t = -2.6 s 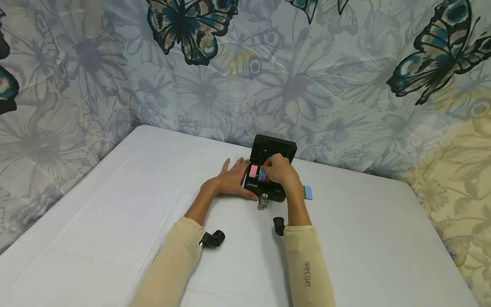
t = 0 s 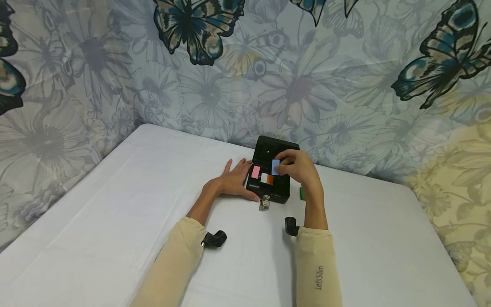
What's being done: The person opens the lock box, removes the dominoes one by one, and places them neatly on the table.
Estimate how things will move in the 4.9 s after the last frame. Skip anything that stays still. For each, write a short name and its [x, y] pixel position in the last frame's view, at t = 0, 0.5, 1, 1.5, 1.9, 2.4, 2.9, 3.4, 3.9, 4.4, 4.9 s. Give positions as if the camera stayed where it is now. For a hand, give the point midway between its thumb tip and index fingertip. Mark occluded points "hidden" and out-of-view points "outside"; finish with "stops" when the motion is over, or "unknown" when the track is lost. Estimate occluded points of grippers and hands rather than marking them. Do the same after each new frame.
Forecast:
light blue domino: [275, 167] [286, 164] [294, 169] [315, 181] [318, 192] [317, 196] stops
right hand: [282, 164] [294, 161] [302, 165] [323, 177] [328, 190] [328, 195] [327, 196] [327, 197] [329, 193] [319, 178] [296, 166]

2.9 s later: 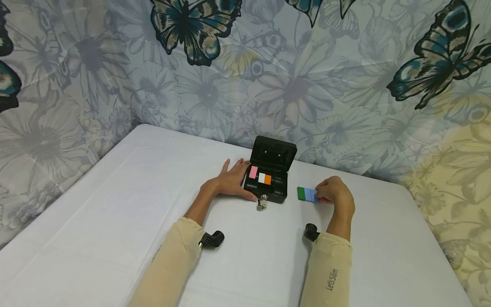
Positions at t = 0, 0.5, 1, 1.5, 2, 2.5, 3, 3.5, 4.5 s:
right hand: [324, 195] [324, 196] [326, 192] [316, 178] [294, 166] [281, 163] [268, 165] [262, 167] [259, 165]

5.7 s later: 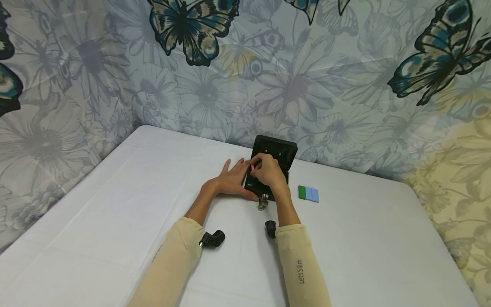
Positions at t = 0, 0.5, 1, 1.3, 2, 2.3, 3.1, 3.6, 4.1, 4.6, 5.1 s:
pink domino: [253, 171] [254, 170] [259, 163] [267, 161] [298, 167] [317, 179] [322, 196] stops
right hand: [257, 168] [260, 167] [269, 161] [277, 159] [307, 166] [326, 177] [333, 196] [332, 196] [335, 191] [326, 182] [305, 171]

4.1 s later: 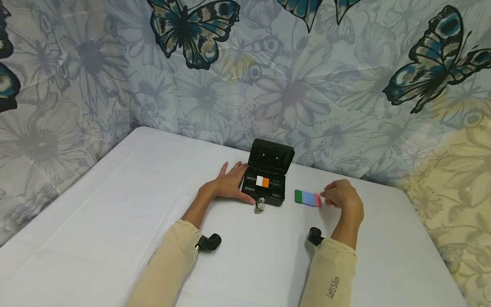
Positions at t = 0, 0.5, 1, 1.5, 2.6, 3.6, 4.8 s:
right hand: [331, 195] [322, 185] [302, 175] [285, 171] [269, 176] stops

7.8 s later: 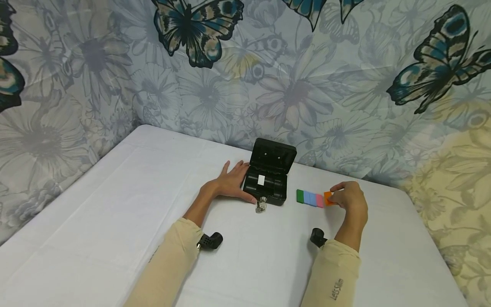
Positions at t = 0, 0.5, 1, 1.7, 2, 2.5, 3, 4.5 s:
right hand: [339, 197] [339, 202] [337, 198] [337, 198] [334, 192] [321, 178] [304, 171] [268, 174]

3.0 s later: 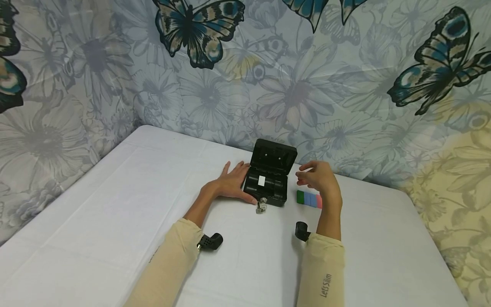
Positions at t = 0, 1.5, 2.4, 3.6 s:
white domino: [262, 181] [262, 181] [263, 178] [329, 195]
right hand: [304, 172] [269, 174] [272, 176] [341, 193]

